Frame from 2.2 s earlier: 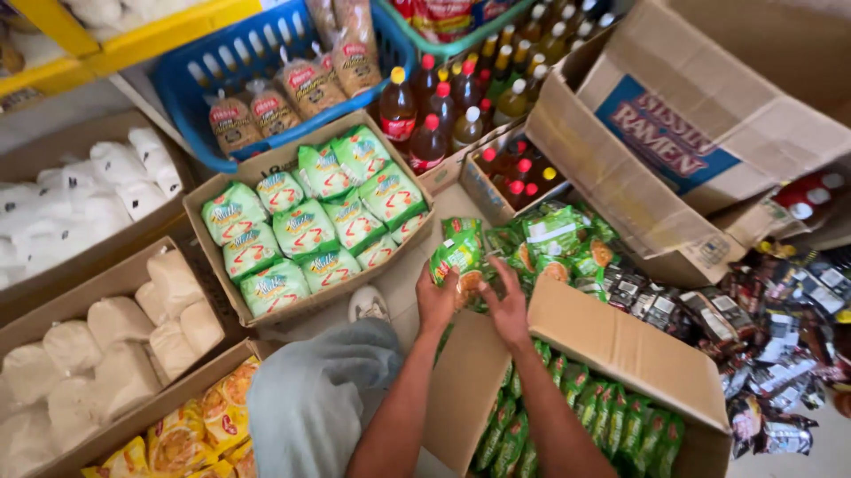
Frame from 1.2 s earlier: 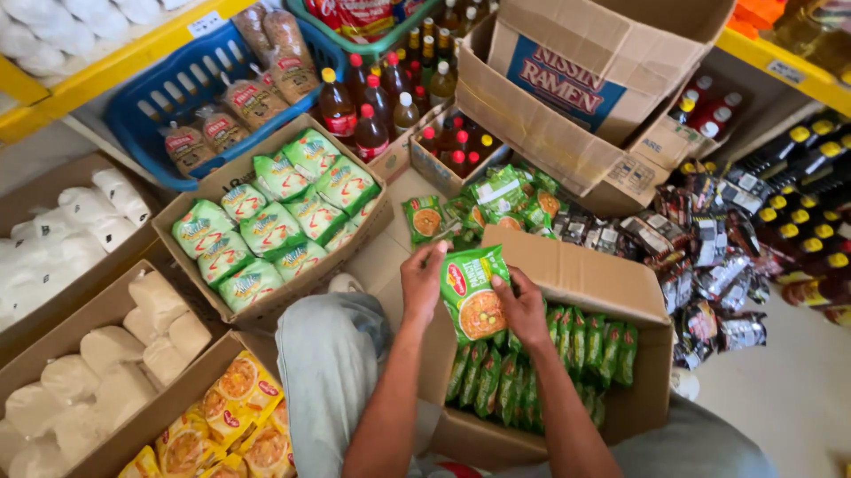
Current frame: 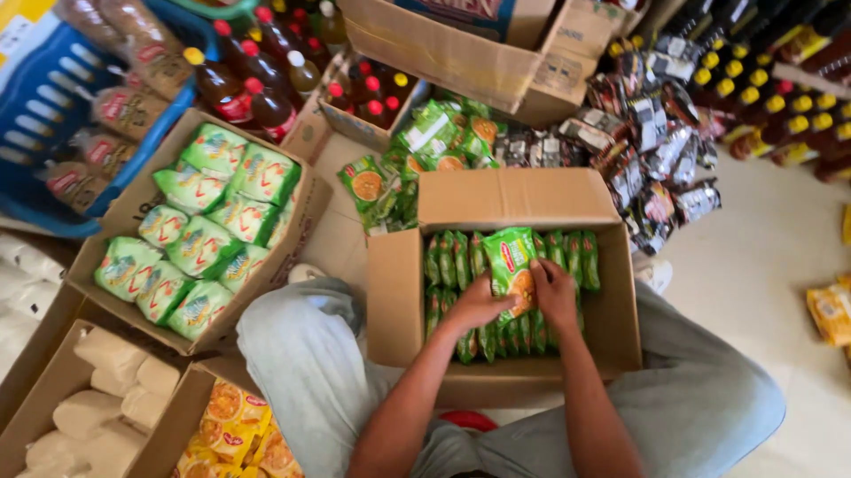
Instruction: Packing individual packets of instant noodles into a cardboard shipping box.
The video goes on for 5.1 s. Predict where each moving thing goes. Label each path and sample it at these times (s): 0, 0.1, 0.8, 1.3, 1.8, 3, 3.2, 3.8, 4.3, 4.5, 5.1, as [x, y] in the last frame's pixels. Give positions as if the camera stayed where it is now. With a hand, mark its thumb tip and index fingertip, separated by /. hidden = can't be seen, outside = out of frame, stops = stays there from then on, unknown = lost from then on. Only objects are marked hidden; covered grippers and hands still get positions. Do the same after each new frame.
green instant noodle packet: [512, 270] [520, 281] [502, 323] [500, 328] [500, 328] [502, 333] [502, 337] hidden hidden hidden hidden
green instant noodle packet: [363, 182] [363, 182] [363, 182] [363, 182] [363, 182] [363, 182] [363, 182] [363, 182] [363, 182] [354, 201] [349, 215]
left hand: [517, 299]/[517, 274] [527, 314]/[523, 285] [522, 349]/[508, 336] [501, 342]/[494, 345] [504, 344]/[498, 338] [506, 344]/[498, 345] [500, 322]/[496, 326] [344, 224]/[347, 223] [357, 220]/[345, 223] [350, 215]/[351, 216] [344, 213]/[339, 213]
right hand: [535, 263]/[534, 262] [539, 279]/[539, 277] [512, 325]/[511, 334] [501, 334]/[504, 332] [503, 331]/[507, 332] [502, 307]/[511, 302] [496, 293]/[500, 288] [366, 189]/[365, 184] [373, 195]/[376, 194] [372, 196]/[377, 186] [364, 203]/[366, 198]

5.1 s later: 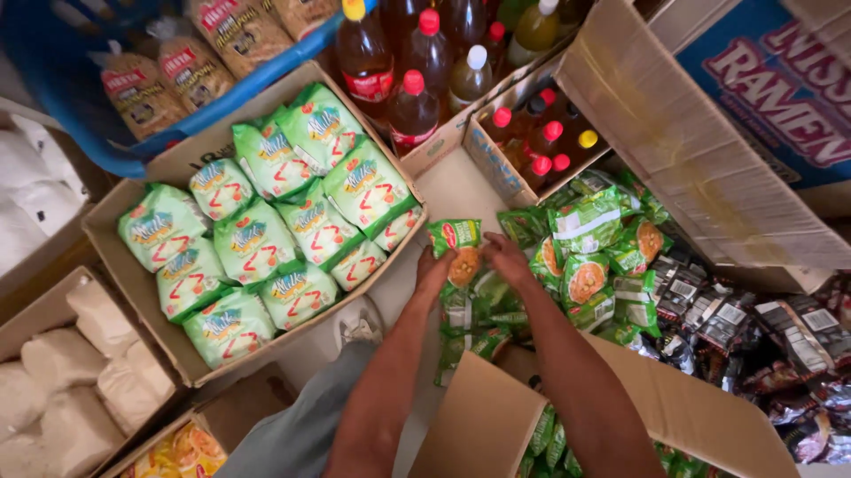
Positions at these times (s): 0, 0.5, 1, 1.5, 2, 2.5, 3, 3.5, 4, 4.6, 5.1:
green instant noodle packet: [457, 252] [508, 277] [607, 401] outside outside outside outside outside outside outside hidden
left hand: [454, 249]/[445, 241] [496, 254]/[501, 247] [597, 355]/[596, 364] [699, 477]/[700, 463] outside outside outside outside outside outside [534, 417]/[537, 431]
right hand: [481, 244]/[482, 233] [548, 234]/[541, 237] [696, 365]/[670, 351] outside outside outside outside outside outside outside [597, 435]/[592, 420]

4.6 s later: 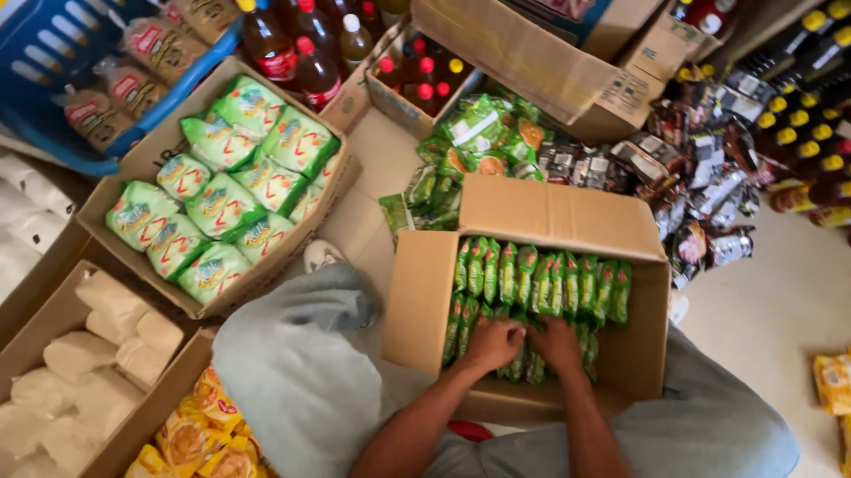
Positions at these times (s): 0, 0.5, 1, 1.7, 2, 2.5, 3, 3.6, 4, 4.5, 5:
green instant noodle packet: [395, 212] [395, 212] [390, 213] [385, 226] [376, 216] [363, 210] [401, 212] [533, 247] [574, 293] [557, 327] [545, 329]
left hand: [524, 333]/[513, 339] [423, 241]/[431, 254] [391, 237]/[390, 236] [384, 228]/[383, 238] [375, 222]/[372, 226] [341, 201]/[356, 203] [373, 193]/[393, 200] [521, 249]/[524, 224] [559, 298]/[554, 300] [546, 347]/[526, 338] [548, 340]/[522, 337]
right hand: [527, 328]/[537, 319] [459, 230]/[456, 225] [399, 222]/[403, 224] [403, 234]/[406, 232] [396, 211]/[399, 208] [375, 209]/[377, 203] [418, 224]/[415, 213] [553, 262]/[551, 255] [588, 303]/[603, 302] [556, 328]/[570, 330] [535, 340]/[545, 332]

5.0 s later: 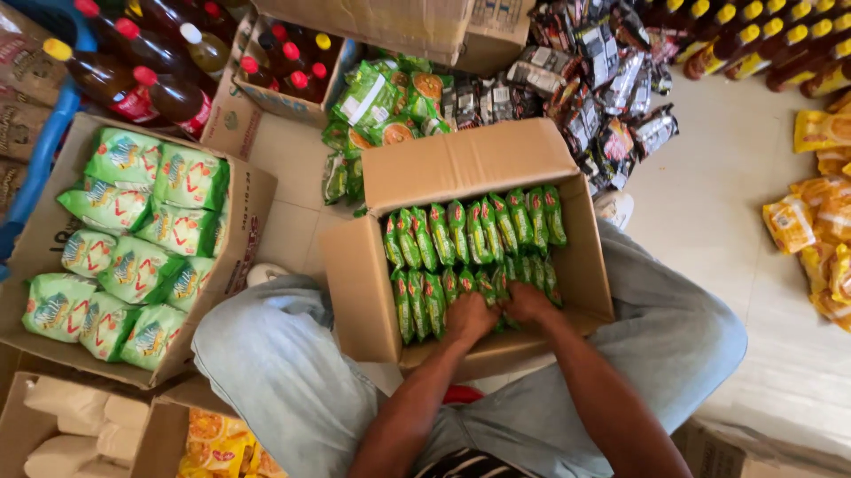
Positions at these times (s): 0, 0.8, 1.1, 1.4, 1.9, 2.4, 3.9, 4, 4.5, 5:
green instant noodle packet: [501, 292] [499, 303] [497, 304] [493, 314] hidden hidden hidden hidden hidden hidden
green instant noodle packet: [364, 100] [364, 100] [364, 100] [364, 100] [364, 100] [364, 100] [388, 151] [400, 162] [440, 187] [463, 195]
left hand: [502, 305]/[480, 309] [496, 305]/[489, 310] [494, 303]/[489, 308] [485, 293]/[484, 293] [399, 193]/[399, 186] [360, 132]/[361, 129] [342, 152]/[355, 145] [343, 158]/[361, 148] [375, 182]/[390, 186] [394, 194]/[411, 191]
right hand: [500, 304]/[508, 291] [508, 301]/[522, 292] [507, 293]/[518, 291] [480, 278]/[487, 265] [410, 189]/[408, 180] [402, 107]/[402, 102] [420, 108]/[416, 107] [432, 117]/[431, 119] [482, 135]/[482, 145] [520, 225]/[503, 214]

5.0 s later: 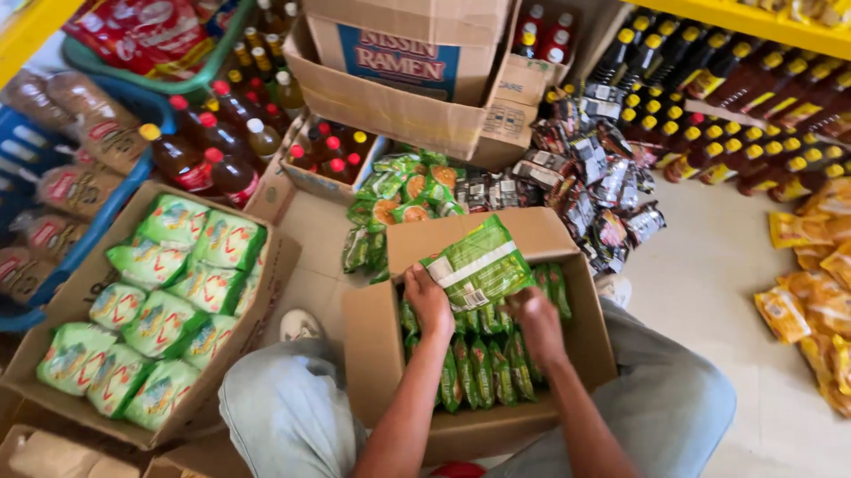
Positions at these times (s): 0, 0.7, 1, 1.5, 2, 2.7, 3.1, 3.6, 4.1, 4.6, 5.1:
green instant noodle packet: [477, 267] [551, 331] [538, 346] [525, 352] [521, 353] [514, 371] hidden hidden hidden hidden hidden
green instant noodle packet: [355, 248] [355, 248] [355, 248] [355, 248] [355, 248] [355, 248] [355, 248] [355, 248] [338, 268] [321, 259] [313, 255]
left hand: [416, 264]/[431, 262] [537, 364]/[537, 352] [528, 373]/[524, 354] [521, 371]/[520, 353] [520, 365]/[523, 346] [496, 338]/[498, 334] [384, 290]/[394, 282] [343, 295]/[340, 294] [337, 289]/[331, 287] [331, 283]/[318, 274] [280, 260]/[293, 255]
right hand: [528, 294]/[513, 285] [548, 347]/[565, 339] [529, 364]/[546, 360] [521, 376]/[530, 365] [517, 374]/[525, 364] [517, 342]/[526, 333] [430, 286]/[431, 279] [334, 276]/[335, 264] [351, 278]/[355, 265] [328, 248]/[324, 247] [343, 221]/[343, 197]

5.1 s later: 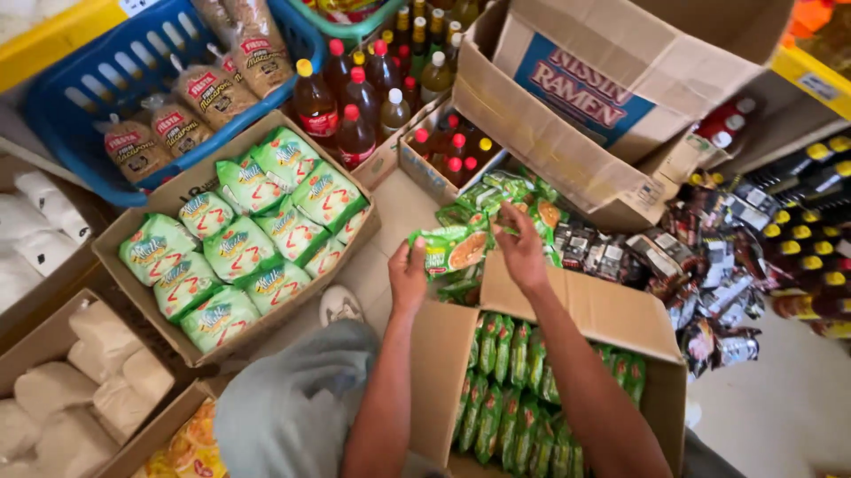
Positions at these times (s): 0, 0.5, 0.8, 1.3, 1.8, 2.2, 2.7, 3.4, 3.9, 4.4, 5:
green instant noodle packet: [451, 248] [524, 295] [576, 305] [595, 318] [596, 352] [634, 394] [617, 439] [600, 444] [591, 444] [603, 457] hidden
left hand: [420, 241]/[430, 239] [480, 268]/[486, 277] [544, 310]/[540, 284] [538, 308]/[536, 303] [553, 323]/[552, 326] [605, 385]/[603, 373] [593, 470]/[593, 455] [591, 471]/[593, 448] [590, 469]/[591, 455] [597, 431]/[596, 429] [508, 300]/[510, 290]
right hand: [496, 228]/[505, 204] [586, 271]/[581, 272] [645, 296]/[633, 297] [637, 359]/[627, 356] [579, 402]/[623, 359] [622, 421]/[651, 390] [591, 442]/[608, 452] [582, 451]/[579, 448] [570, 444]/[572, 430] [593, 430]/[608, 429] [544, 291]/[543, 281]

